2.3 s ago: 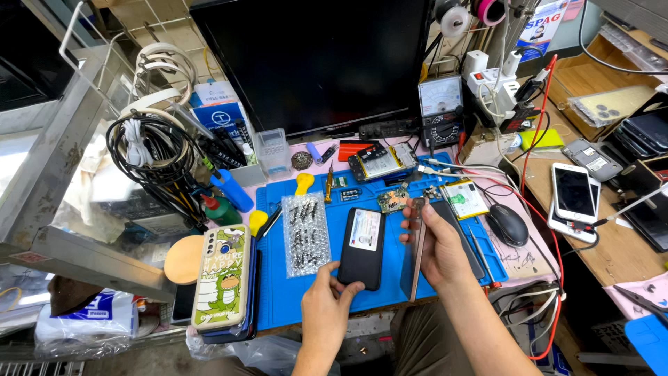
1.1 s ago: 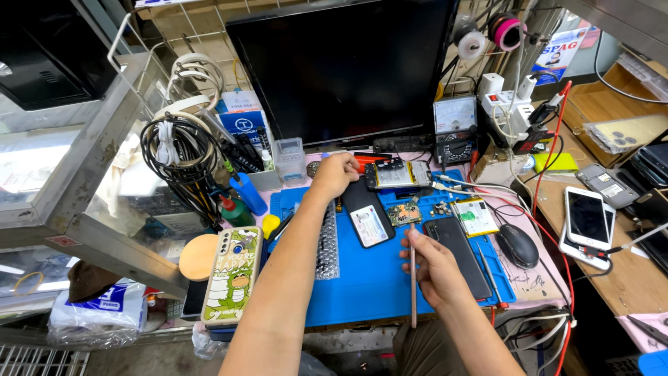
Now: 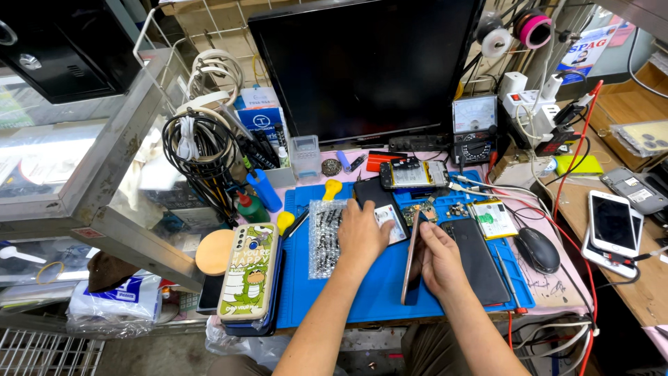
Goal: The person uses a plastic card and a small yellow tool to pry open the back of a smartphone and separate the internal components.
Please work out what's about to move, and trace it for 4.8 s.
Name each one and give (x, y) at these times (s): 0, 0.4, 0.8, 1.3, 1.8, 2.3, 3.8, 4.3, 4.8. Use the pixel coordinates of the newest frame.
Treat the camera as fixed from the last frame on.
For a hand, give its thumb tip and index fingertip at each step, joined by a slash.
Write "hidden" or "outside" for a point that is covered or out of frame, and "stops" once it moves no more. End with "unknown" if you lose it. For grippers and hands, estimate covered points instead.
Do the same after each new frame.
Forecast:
smartphone with black screen and rose-gold edge: (413, 259) (414, 258) (414, 259) (411, 258) (411, 259) (409, 257) (377, 284) stops
black phone case: (378, 209) (388, 217) (383, 217) (397, 214) stops
white ID card: (389, 223) (385, 191) (382, 207) stops
bubble wrap pouch with black writing: (325, 238) (325, 238) (325, 238) (322, 232) (326, 228) (326, 210) (361, 206) stops
left hand: (392, 227)/(372, 211) (382, 200)/(373, 198) (390, 258)/(378, 241) (347, 237)/(333, 229) (317, 236)/(303, 221) (324, 215)/(313, 205) (367, 270)/(362, 237) (370, 276)/(362, 240) (377, 268)/(363, 231)
right hand: (427, 225)/(418, 222) (427, 225)/(421, 222) (428, 225)/(422, 224) (425, 226)/(421, 222) (424, 228)/(420, 222) (422, 228)/(418, 220) (405, 266)/(399, 240) (406, 272)/(400, 244) (408, 270)/(405, 239)

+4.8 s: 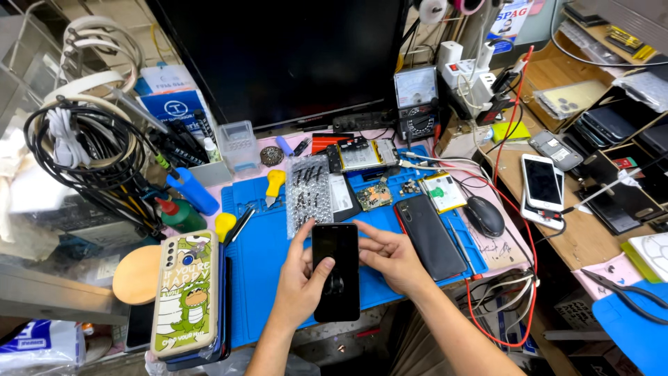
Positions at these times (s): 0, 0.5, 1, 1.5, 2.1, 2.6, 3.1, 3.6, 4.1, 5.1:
smartphone with black screen and rose-gold edge: (336, 273) (337, 271) (333, 269) (328, 267) (329, 269) (322, 266) stops
black and blue pry card: hidden hidden hidden hidden hidden (403, 168) (363, 268) (362, 277) (361, 276) (369, 268)
left hand: (331, 260)/(312, 222) (333, 259)/(313, 221) (328, 254)/(308, 218) (325, 254)/(305, 217) (324, 254)/(306, 218) (315, 251)/(300, 215) (313, 249)/(299, 214) (314, 248)/(296, 214) stops
right hand: (363, 255)/(357, 222) (359, 245)/(352, 218) (359, 177)/(375, 173) (371, 178)/(375, 167) (364, 178)/(375, 172) (398, 173)/(404, 167) (356, 268)/(345, 236) (354, 268)/(343, 239) stops

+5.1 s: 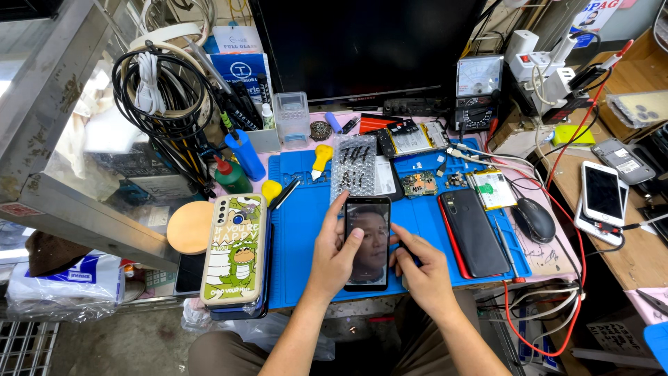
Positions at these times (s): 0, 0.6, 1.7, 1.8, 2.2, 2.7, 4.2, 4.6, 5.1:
smartphone with black screen and rose-gold edge: (366, 243) (381, 250) (380, 245) (381, 245) (380, 244) (376, 243) (363, 247) (371, 246) (382, 256)
black and blue pry card: (411, 254) (409, 254) (411, 252) (411, 251) (412, 251) (413, 255) (431, 251) (437, 263) (441, 232)
left hand: (361, 230)/(345, 193) (370, 252)/(366, 205) (361, 245)/(360, 214) (361, 245)/(360, 217) (359, 243)/(354, 214) (354, 244)/(345, 214) (363, 241)/(348, 206) (375, 247)/(357, 211) (382, 250)/(363, 213)
right hand: (398, 251)/(390, 225) (391, 249)/(393, 221) (388, 254)/(401, 214) (387, 255)/(401, 215) (388, 255)/(404, 216) (387, 256)/(400, 226) (419, 248)/(421, 223) (426, 271)/(439, 243) (435, 237)/(429, 224)

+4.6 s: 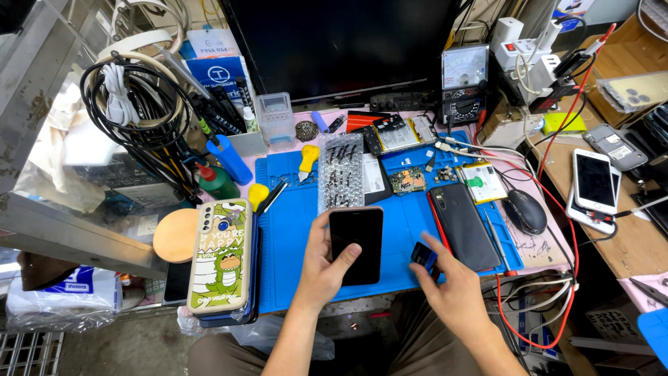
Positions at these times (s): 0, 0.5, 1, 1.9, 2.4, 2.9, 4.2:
smartphone with black screen and rose-gold edge: (355, 245) (365, 255) (358, 253) (359, 254) (366, 254) (377, 256) (362, 271)
black and blue pry card: (425, 258) (426, 227) (428, 237) (433, 248) (436, 253) (453, 276) (431, 251)
left hand: (359, 246)/(340, 210) (365, 249)/(345, 212) (354, 245)/(337, 210) (361, 249)/(337, 215) (368, 261)/(345, 227) (371, 268)/(361, 239) (361, 261)/(328, 221)
right hand: (413, 267)/(425, 238) (419, 233)/(414, 220) (417, 245)/(413, 237) (401, 251)/(404, 239) (407, 252)/(409, 240) (407, 262)/(416, 252) (401, 249)/(399, 250)

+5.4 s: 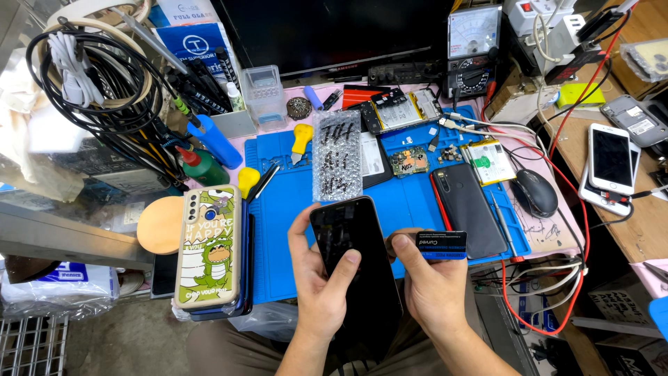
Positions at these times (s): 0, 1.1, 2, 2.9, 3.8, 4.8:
smartphone with black screen and rose-gold edge: (355, 261) (346, 236) (345, 228) stops
black and blue pry card: (434, 244) (413, 231) (421, 238) (409, 244) (406, 241) (389, 208)
left hand: (355, 251)/(317, 207) (346, 220)/(324, 191) (342, 217)/(324, 191) (349, 218)/(312, 182) stops
right hand: (399, 241)/(396, 238) (394, 231)/(389, 229) (393, 246)/(393, 240) (383, 241)/(386, 236) (383, 240)/(385, 240) (377, 214)/(380, 219)

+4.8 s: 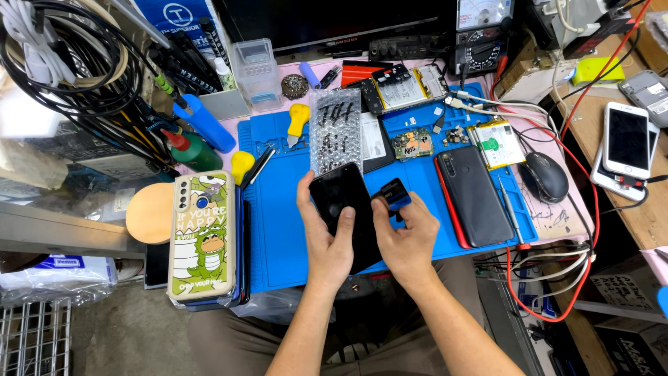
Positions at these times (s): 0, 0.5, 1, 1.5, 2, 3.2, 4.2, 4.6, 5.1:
smartphone with black screen and rose-gold edge: (348, 217) (353, 224) (361, 228) (358, 230) (358, 228) (369, 236) (378, 243) stops
black and blue pry card: (392, 195) (399, 193) (416, 194) (415, 212) (419, 209) (441, 184) (418, 210) (397, 212) (394, 205)
left hand: (350, 209)/(311, 172) (355, 216)/(321, 176) (370, 223)/(334, 176) (367, 219)/(327, 181) (368, 218)/(330, 177) (379, 232)/(350, 183) (386, 240)/(364, 189) stops
right hand: (379, 202)/(382, 207) (376, 196)/(378, 192) (383, 187)/(385, 188) (384, 209)/(389, 213) (388, 214)/(391, 212) (408, 197)/(410, 190) (403, 209)/(400, 195) (388, 218)/(381, 196) (398, 206)/(382, 193)

